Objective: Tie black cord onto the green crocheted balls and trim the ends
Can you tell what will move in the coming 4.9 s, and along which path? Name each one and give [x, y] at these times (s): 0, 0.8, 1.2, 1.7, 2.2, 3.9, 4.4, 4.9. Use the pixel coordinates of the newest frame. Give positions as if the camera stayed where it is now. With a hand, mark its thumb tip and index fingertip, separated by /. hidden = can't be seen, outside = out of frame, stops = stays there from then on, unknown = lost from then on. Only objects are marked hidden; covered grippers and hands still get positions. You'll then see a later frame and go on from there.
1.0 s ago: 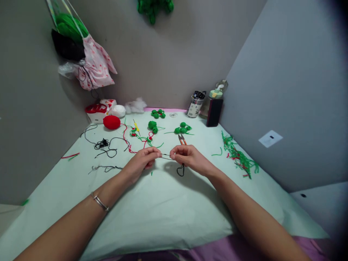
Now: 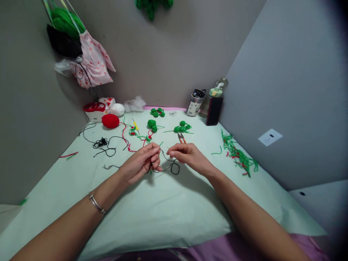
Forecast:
long black cord: [166, 157] [167, 149] [169, 149] [167, 147] [164, 141] [154, 168] [180, 159] [176, 171]
left hand: [160, 148]/[159, 152] [158, 147]/[155, 150] [155, 144]/[154, 148] [150, 142]/[147, 144] [139, 137]/[138, 140] [82, 150]/[80, 155] unknown
right hand: [169, 152]/[167, 155] [175, 148]/[175, 150] [176, 145]/[177, 147] [176, 145]/[175, 146] [185, 137]/[186, 136] [197, 133]/[194, 130] [219, 151]/[216, 150] [211, 149]/[208, 148]

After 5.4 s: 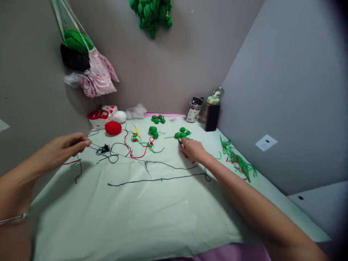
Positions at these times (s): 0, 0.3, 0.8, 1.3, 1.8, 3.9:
long black cord: [174, 177] [171, 178] [161, 179] [161, 179] stops
orange thread snips: [184, 149] [182, 145] [157, 160] [155, 155] [164, 152] [196, 143]
left hand: [93, 143]/[87, 147] [87, 136]/[82, 140] [83, 130]/[81, 136] [71, 127]/[69, 132] [67, 122]/[66, 127] [102, 177]/[107, 171]
right hand: [183, 148]/[184, 145] [186, 145]/[184, 149] [157, 162]/[160, 160] [156, 157]/[160, 158] [164, 155]/[167, 154] [203, 160]/[201, 164]

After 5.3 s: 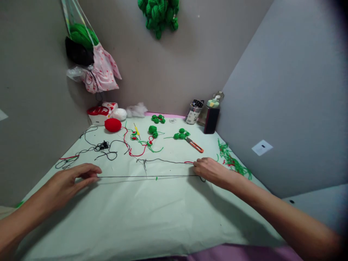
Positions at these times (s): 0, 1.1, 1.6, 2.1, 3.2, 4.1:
long black cord: [155, 176] [160, 178] [168, 152] [175, 156] [154, 162] [162, 170]
small knotted black cord scrap: [144, 163] [144, 163] [158, 168] [158, 168] hidden hidden
left hand: [98, 177]/[99, 175] [97, 178]/[98, 178] [92, 172]/[94, 174] [114, 164]/[112, 168] [151, 150]/[151, 155] [157, 163]/[149, 165]
right hand: [199, 171]/[200, 175] [205, 165]/[202, 168] [247, 131]/[248, 131] [242, 123]/[243, 126] [155, 166]/[157, 167] [160, 161]/[162, 164]

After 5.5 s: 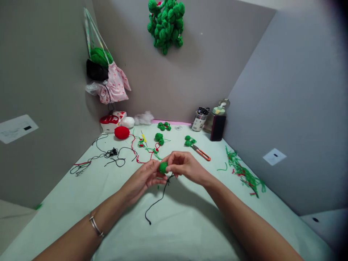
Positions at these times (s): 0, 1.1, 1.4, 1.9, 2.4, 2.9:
green crocheted ball: [163, 167] [157, 162] [156, 162] [159, 166] [157, 173] [159, 177]
left hand: [161, 161]/[164, 168] [154, 158]/[156, 161] [154, 158]/[155, 163] [163, 169]/[160, 165] [164, 181]/[160, 170] [166, 184]/[158, 174]
right hand: [166, 168]/[172, 167] [162, 171]/[163, 178] [162, 174]/[164, 180] [161, 173]/[164, 180] [163, 179]/[165, 180] [163, 179]/[161, 178]

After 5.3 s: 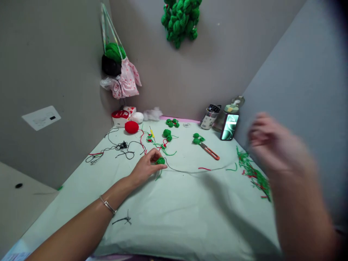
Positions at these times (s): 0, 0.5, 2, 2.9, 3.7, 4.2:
long black cord: [198, 172] [183, 178] [188, 180] [184, 188] [180, 178] [181, 171]
green crocheted ball: [160, 162] [170, 169] [175, 174] [171, 166] [170, 164] [159, 151]
left hand: [167, 166]/[161, 160] [173, 169]/[173, 173] [175, 179]/[177, 172] [167, 170]/[171, 159] [174, 169]/[170, 162] [162, 156]/[157, 149]
right hand: [237, 124]/[231, 130] [178, 162]/[175, 172] [183, 160]/[179, 165] [180, 172]/[172, 177] [183, 161]/[180, 156] [189, 164]/[186, 168]

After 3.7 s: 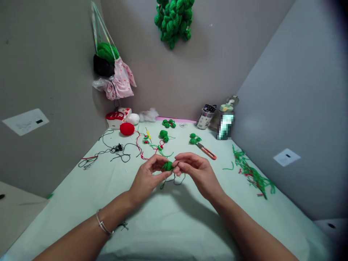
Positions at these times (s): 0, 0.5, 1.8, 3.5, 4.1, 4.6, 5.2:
long black cord: [177, 181] [179, 173] [175, 184] [170, 178] [185, 184] [201, 190] [178, 180]
green crocheted ball: [167, 166] [155, 153] [165, 163] [166, 170] [164, 170] [165, 163] [165, 163]
left hand: [171, 171]/[167, 164] [159, 158]/[153, 151] [169, 167]/[162, 164] [169, 174]/[173, 166] [163, 172]/[171, 167] [166, 169]/[170, 161] [166, 166]/[167, 158]
right hand: [181, 162]/[177, 158] [187, 165]/[183, 169] [172, 171]/[171, 175] [173, 167]/[174, 173] unknown

